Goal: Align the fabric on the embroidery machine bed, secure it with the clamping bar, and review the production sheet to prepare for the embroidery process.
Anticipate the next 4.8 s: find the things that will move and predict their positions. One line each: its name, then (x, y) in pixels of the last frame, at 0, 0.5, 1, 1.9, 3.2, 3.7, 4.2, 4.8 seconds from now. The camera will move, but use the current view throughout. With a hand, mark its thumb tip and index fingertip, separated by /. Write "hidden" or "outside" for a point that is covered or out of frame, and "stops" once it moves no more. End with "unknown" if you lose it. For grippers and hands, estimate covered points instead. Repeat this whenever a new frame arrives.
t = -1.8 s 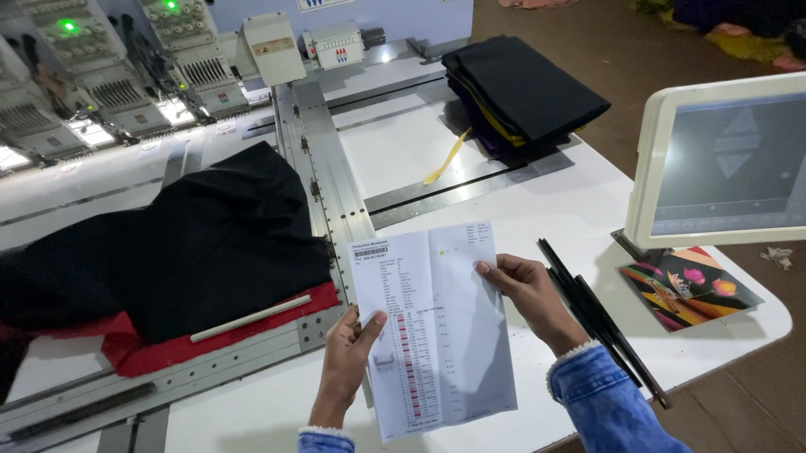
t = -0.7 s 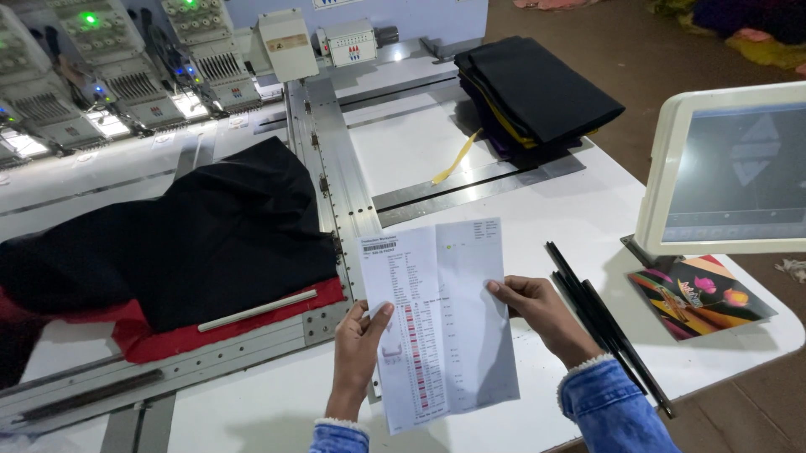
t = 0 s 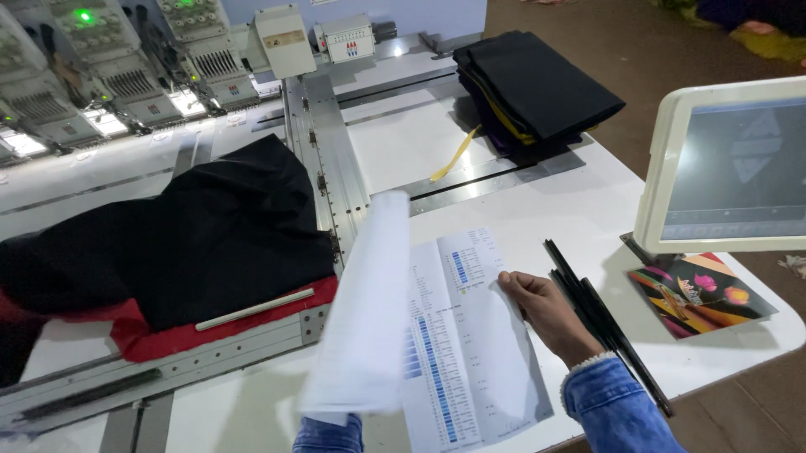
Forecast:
printed production sheets: (441, 333) (438, 325) (450, 328) (461, 324) (536, 319) (600, 333) (536, 343) hidden
left hand: (352, 302)/(366, 300) (352, 315)/(359, 295) (356, 316)/(366, 297) (353, 319)/(375, 297) (459, 295)/(460, 297) (478, 323)/(468, 313) (232, 367)/(237, 358) (203, 302)/(216, 293)
right hand: (494, 273)/(494, 300) (497, 259)/(485, 287) (514, 269)/(491, 277) (524, 263)/(497, 269) (581, 264)/(556, 279) (616, 299)/(628, 290) (349, 325)/(344, 322) (233, 312)/(231, 306)

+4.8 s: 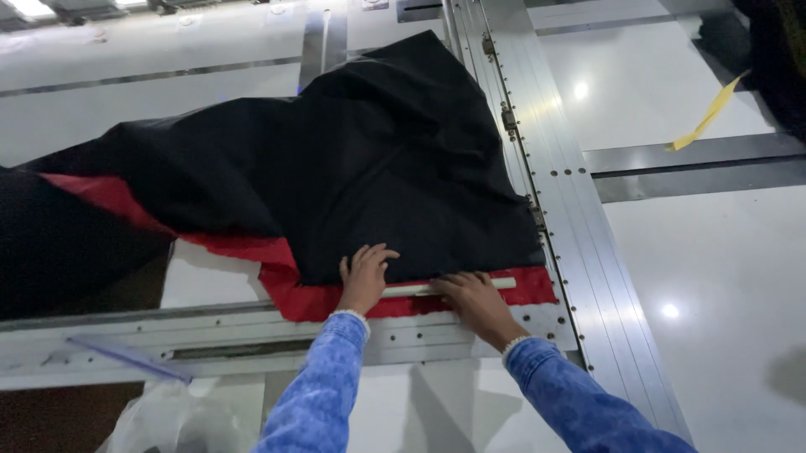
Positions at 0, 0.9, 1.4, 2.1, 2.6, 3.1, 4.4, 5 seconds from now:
black fabric with red underlayer: (353, 176) (362, 173) (360, 170) (357, 174) (350, 173) (350, 173) (368, 161) (385, 152)
left hand: (385, 265)/(399, 256) (459, 258)/(462, 228) (458, 254)/(461, 222) (372, 267)/(372, 263) (387, 318)/(391, 311) (381, 289)/(382, 293) (386, 243)/(373, 230) (389, 245)/(378, 232)
right hand: (441, 298)/(432, 285) (451, 301)/(427, 281) (449, 300)/(417, 284) (439, 306)/(422, 288) (438, 305)/(423, 287) (439, 306)/(422, 287) (459, 229)/(461, 266) (563, 259)/(562, 302)

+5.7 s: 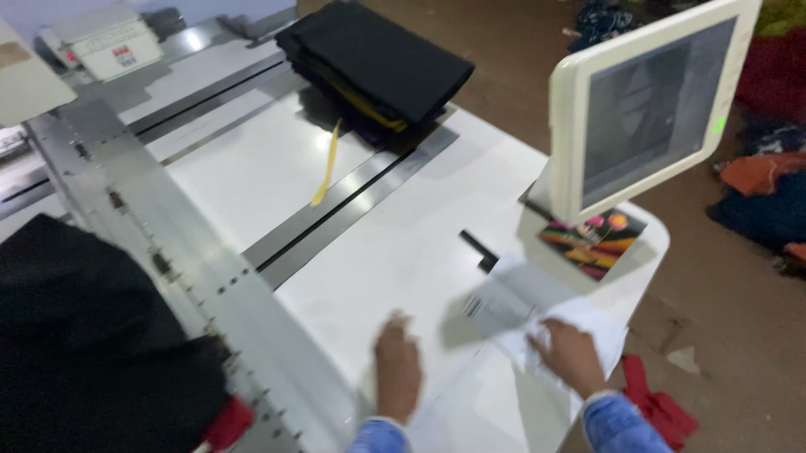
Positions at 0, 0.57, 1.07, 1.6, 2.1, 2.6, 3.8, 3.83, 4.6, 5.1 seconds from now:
printed production sheets: (542, 325) (463, 338) (455, 338) (460, 311) stops
black fabric with red underlayer: (82, 346) (82, 346) (82, 346) (82, 346) (82, 346) (82, 346) outside outside outside outside
bundle of black clamping bars: (481, 252) (528, 289) (496, 279) (358, 326) outside outside hidden hidden hidden hidden
black clamping bar: hidden hidden hidden hidden outside (201, 412) (149, 367) (148, 366) (160, 364) (160, 363)
left hand: (404, 340)/(400, 318) (434, 340)/(446, 312) (428, 357)/(440, 329) (344, 373)/(319, 358) outside outside (83, 294)/(71, 284) (84, 292)/(70, 282) (99, 283)/(100, 290) (107, 284)/(96, 281)
right hand: (525, 338)/(534, 326) (550, 302)/(555, 286) (524, 307)/(537, 294) (398, 364)/(399, 341) outside (180, 395)/(190, 389) (173, 397)/(157, 400) (173, 390)/(154, 393) (165, 399)/(182, 376) (164, 395)/(182, 373)

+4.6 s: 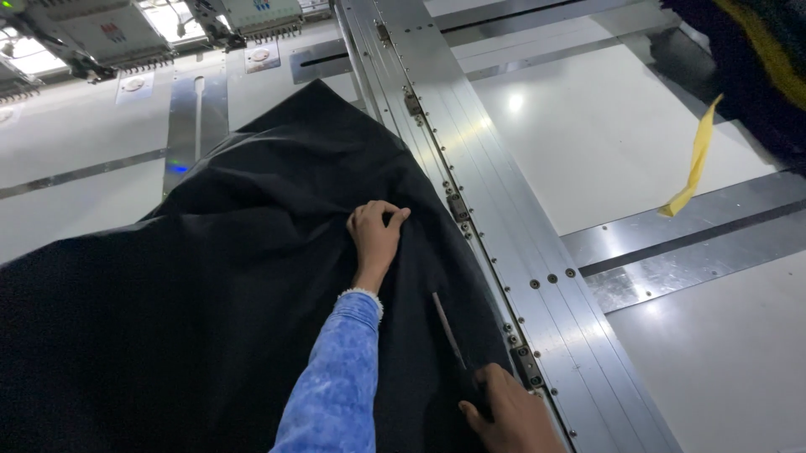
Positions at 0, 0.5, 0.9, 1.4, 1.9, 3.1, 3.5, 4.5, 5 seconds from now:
black fabric with red underlayer: (246, 289) (248, 288) (255, 277) (254, 276) (260, 277) (250, 315) (244, 339) stops
black clamping bar: (460, 359) (458, 356) (451, 344) (448, 329) (450, 348) (468, 386) stops
left hand: (404, 211)/(399, 218) (412, 217)/(397, 205) (407, 205)/(406, 211) (414, 210)/(405, 206) (410, 200)/(405, 210) (453, 261)/(432, 240) outside outside outside
right hand: (458, 412)/(472, 385) (456, 404)/(473, 380) (448, 388)/(465, 370) (442, 366)/(458, 344) (449, 387)/(462, 362) unknown

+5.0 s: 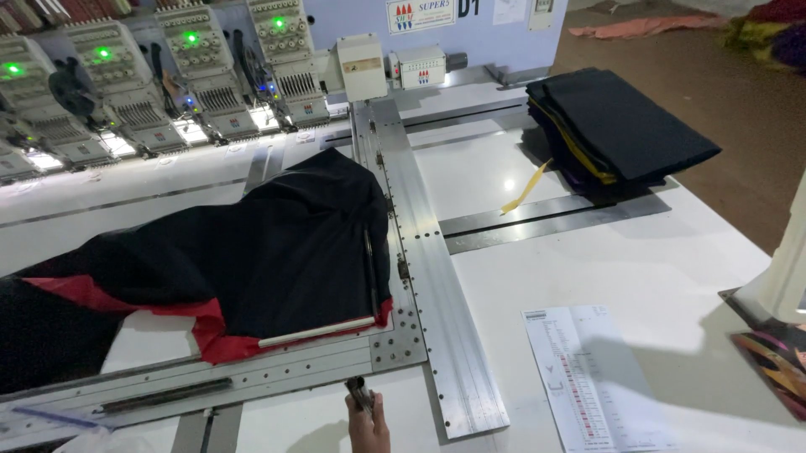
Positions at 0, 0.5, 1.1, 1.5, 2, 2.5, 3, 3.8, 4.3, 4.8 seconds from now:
bundle of black clamping bars: (360, 394) (366, 374) (383, 307) (470, 283) (491, 114) (458, 69) (476, 61) (311, 137) (376, 159) (366, 157)
left hand: (385, 386)/(381, 382) (381, 380)/(377, 374) (428, 310)/(433, 314) (518, 281)/(523, 281) (522, 116)/(511, 128) (478, 74)/(467, 85) (506, 51)/(498, 68) (320, 125)/(325, 140) (379, 151)/(379, 163) (368, 154)/(371, 157)

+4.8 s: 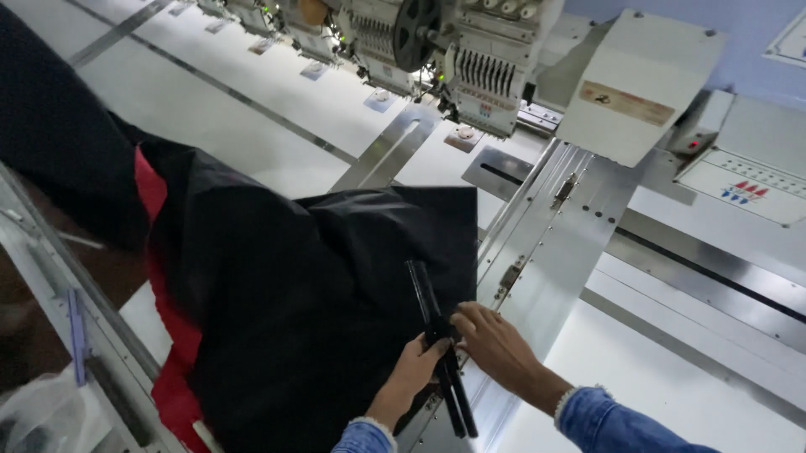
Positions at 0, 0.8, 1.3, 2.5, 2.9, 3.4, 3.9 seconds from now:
black fabric with red underlayer: (309, 302) (309, 302) (309, 302) (316, 286) (340, 263) (334, 268) (335, 251)
bundle of black clamping bars: (440, 342) (326, 416) hidden hidden hidden hidden hidden
black clamping bar: hidden (357, 349) (479, 279) (432, 250) (439, 249) (436, 249) (432, 248)
left hand: (448, 339)/(454, 340) (339, 397)/(355, 380) (437, 384)/(426, 373) (455, 263)/(436, 264) (466, 254)/(435, 258) (472, 281)/(464, 278) (442, 246)/(429, 247)
right hand: (459, 348)/(449, 320) (350, 388)/(340, 377) (503, 275)/(470, 270) (422, 186)/(418, 210) (476, 135)/(470, 137) (492, 174)/(489, 167) (516, 145)/(523, 148)

